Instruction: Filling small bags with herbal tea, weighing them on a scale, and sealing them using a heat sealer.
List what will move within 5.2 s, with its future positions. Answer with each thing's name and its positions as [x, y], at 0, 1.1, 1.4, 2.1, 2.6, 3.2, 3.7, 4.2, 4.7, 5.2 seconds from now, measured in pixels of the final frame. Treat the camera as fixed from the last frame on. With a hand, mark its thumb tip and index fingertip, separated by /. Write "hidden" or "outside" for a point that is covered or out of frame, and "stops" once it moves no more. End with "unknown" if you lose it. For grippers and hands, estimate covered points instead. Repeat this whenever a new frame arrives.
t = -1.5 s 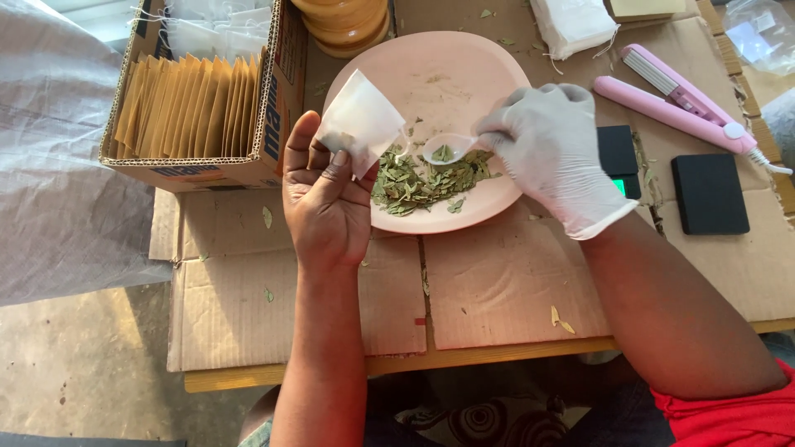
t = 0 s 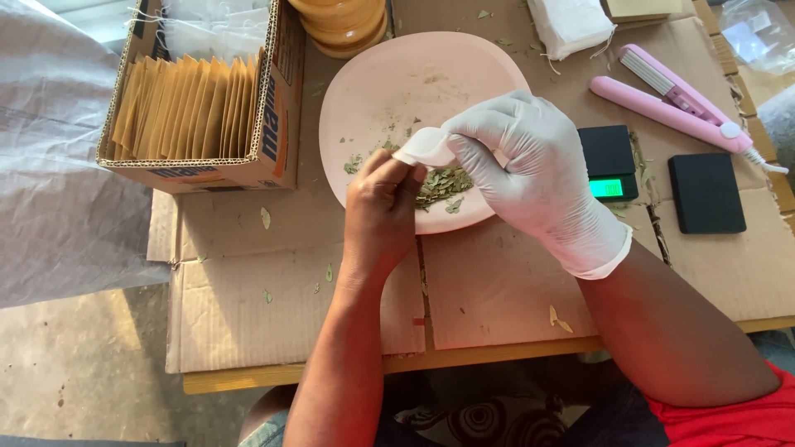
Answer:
white tea bag: [425, 148] [611, 134] [619, 136] [615, 139] [615, 139] [615, 139] [615, 139] [615, 139] [615, 139] [601, 140]
left hand: [420, 169]/[414, 189] [438, 172]/[442, 162] stops
right hand: [453, 134]/[448, 136] [645, 107]/[646, 134] [657, 111]/[648, 131] [651, 97]/[638, 109] [702, 74]/[674, 61] [695, 73]/[676, 61] [693, 73]/[674, 63] [689, 75]/[670, 68] [677, 71]/[655, 107] [632, 110]/[605, 87]

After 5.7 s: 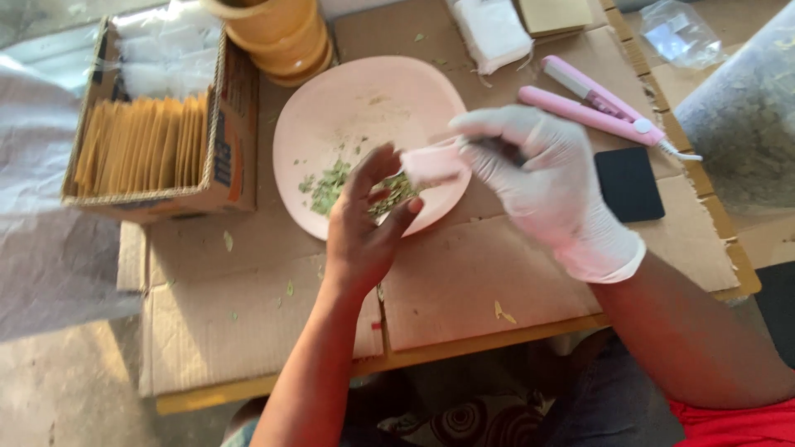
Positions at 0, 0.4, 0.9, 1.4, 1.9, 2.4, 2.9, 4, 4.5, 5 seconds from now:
white tea bag: [432, 165] [376, 192] [353, 184] [375, 195] [383, 212] stops
pink heat sealer: [595, 108] [595, 108] [587, 99] [440, 151] [410, 182] [411, 183] stops
left hand: [418, 200]/[388, 146] [370, 198]/[371, 185] [342, 186]/[346, 202] [356, 190]/[364, 187] [363, 193]/[372, 194] [366, 195]/[377, 190] [365, 195]/[376, 189] [370, 195]/[375, 182] [367, 201]/[363, 171] [369, 203]/[364, 179]
right hand: [460, 146]/[452, 127] [506, 130]/[491, 88] [601, 125]/[597, 90] [471, 189]/[426, 109] [433, 202]/[416, 152] [435, 203]/[415, 160] [435, 203]/[416, 160] [434, 200]/[417, 166] [435, 199]/[420, 164] [425, 209]/[416, 152]

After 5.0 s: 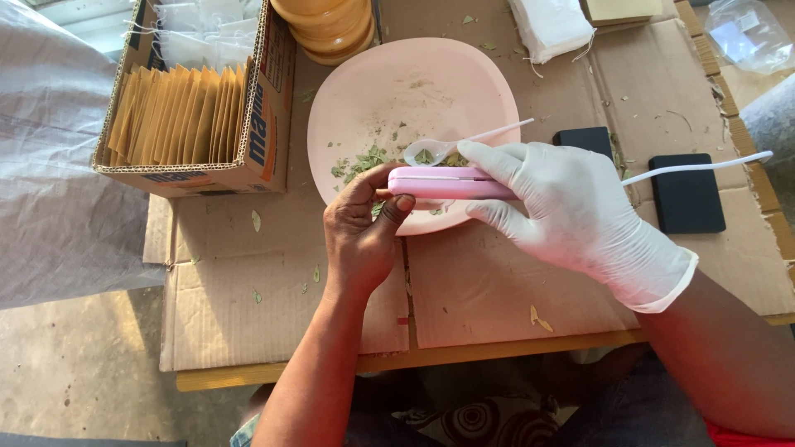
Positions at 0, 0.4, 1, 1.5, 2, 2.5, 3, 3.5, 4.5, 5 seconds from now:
white tea bag: [427, 204] [437, 209] [437, 204] [440, 206] stops
left hand: [409, 195]/[406, 168] [423, 200]/[420, 174] [429, 205]/[416, 173] [423, 203]/[420, 191] stops
right hand: [469, 205]/[465, 143] [461, 210]/[467, 166] [470, 193]/[479, 169] [473, 189]/[484, 170] [471, 191]/[483, 170] stops

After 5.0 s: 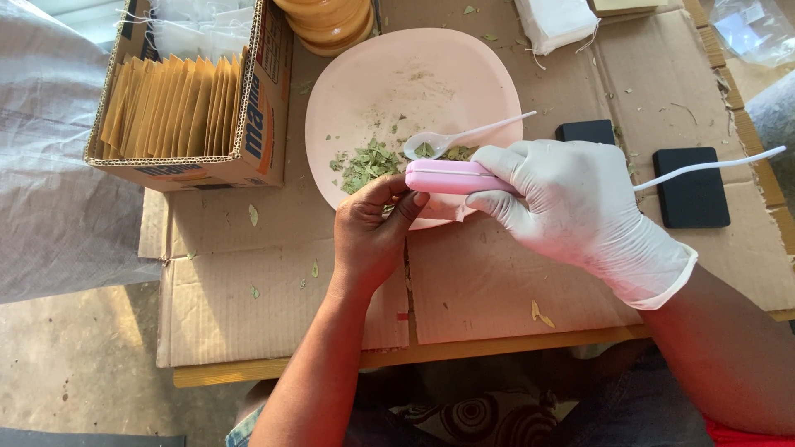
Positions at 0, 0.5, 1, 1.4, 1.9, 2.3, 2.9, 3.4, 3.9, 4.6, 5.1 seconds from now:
white tea bag: [442, 206] [443, 206] [428, 196] [386, 225] [390, 226] [406, 224] [393, 234] stops
pink heat sealer: [478, 179] [479, 180] [562, 99] [640, 76] [644, 85] [659, 101] stops
brown paper envelope: hidden hidden hidden hidden hidden hidden outside outside outside [574, 44] [403, 157]
left hand: [422, 193]/[424, 184] [422, 194]/[424, 185] [411, 197]/[413, 192] [378, 232]/[380, 228] [380, 231]/[369, 232] [428, 187]/[412, 166] [534, 147]/[531, 125] [533, 149]/[528, 130] [535, 147]/[529, 129] [530, 141]/[523, 93] [376, 159]/[371, 147]
right hand: [472, 190]/[479, 167] [471, 191]/[478, 168] [537, 131]/[531, 85] [628, 90]/[652, 92] [622, 90]/[659, 84] [664, 60]/[683, 28] [610, 43]/[630, 17] [670, 12]/[641, 4] [627, 3]/outside [639, 54]/[633, 23] [457, 134]/[442, 121]

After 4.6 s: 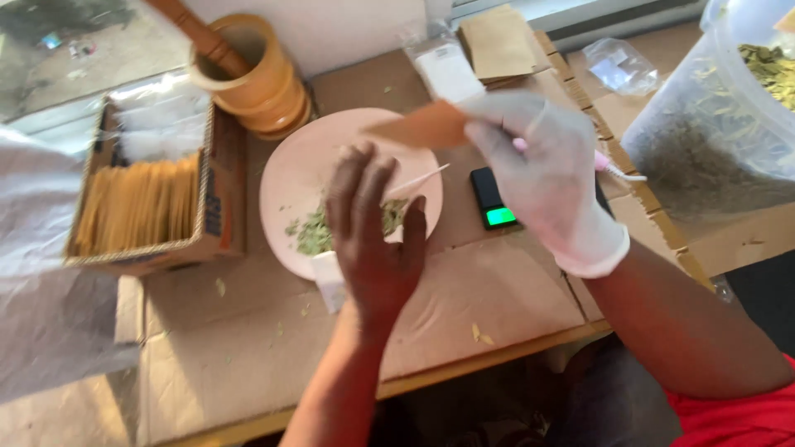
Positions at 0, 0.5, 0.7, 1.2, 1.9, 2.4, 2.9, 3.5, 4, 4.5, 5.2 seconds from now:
brown paper envelope: [422, 127] [319, 221] [306, 206] [320, 189] [324, 157] [334, 156] [341, 162] [338, 171] [338, 172] [333, 162] [328, 166]
left hand: [409, 196]/[391, 166] [300, 225]/[293, 217] [289, 205]/[281, 193] [316, 176]/[301, 155] [352, 186]/[343, 175] [362, 194]/[346, 178] [352, 194]/[350, 181] [341, 188]/[349, 185] [348, 191]/[350, 194] [367, 198]/[358, 190] [374, 201]/[360, 191]
right hand: [472, 126]/[459, 108] [357, 198]/[342, 192] [335, 187]/[323, 181] [348, 196]/[338, 184] [363, 186]/[359, 167] [364, 178]/[356, 164] [362, 182]/[356, 165] [356, 186]/[352, 174] [354, 188]/[352, 176] [358, 192]/[355, 177] [360, 193]/[357, 182]

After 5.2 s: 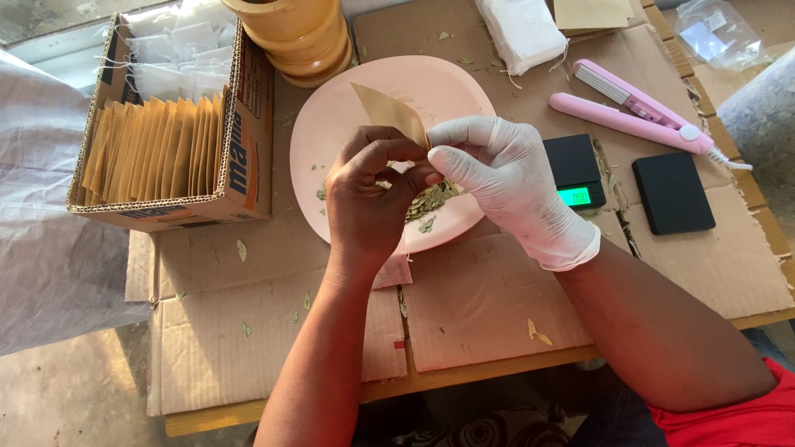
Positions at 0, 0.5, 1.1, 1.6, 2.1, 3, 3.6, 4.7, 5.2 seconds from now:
brown paper envelope: [394, 117] [393, 117] [387, 106] [391, 111] [407, 130] [390, 158] [382, 138] [398, 170] [404, 160]
left hand: [444, 167]/[426, 153] [444, 162]/[425, 153] [419, 157]/[422, 164] [432, 155]/[437, 157] [416, 156]/[408, 125] [365, 147]/[351, 116] [346, 168]/[321, 99] [362, 150]/[349, 139] [367, 147]/[350, 131]
right hand: [428, 155]/[423, 142] [436, 143]/[429, 135] [451, 148]/[439, 106] [459, 157]/[437, 94] [457, 145]/[439, 96] [438, 165]/[412, 181] [416, 182]/[411, 174] [418, 190]/[416, 155] [424, 180]/[427, 146]

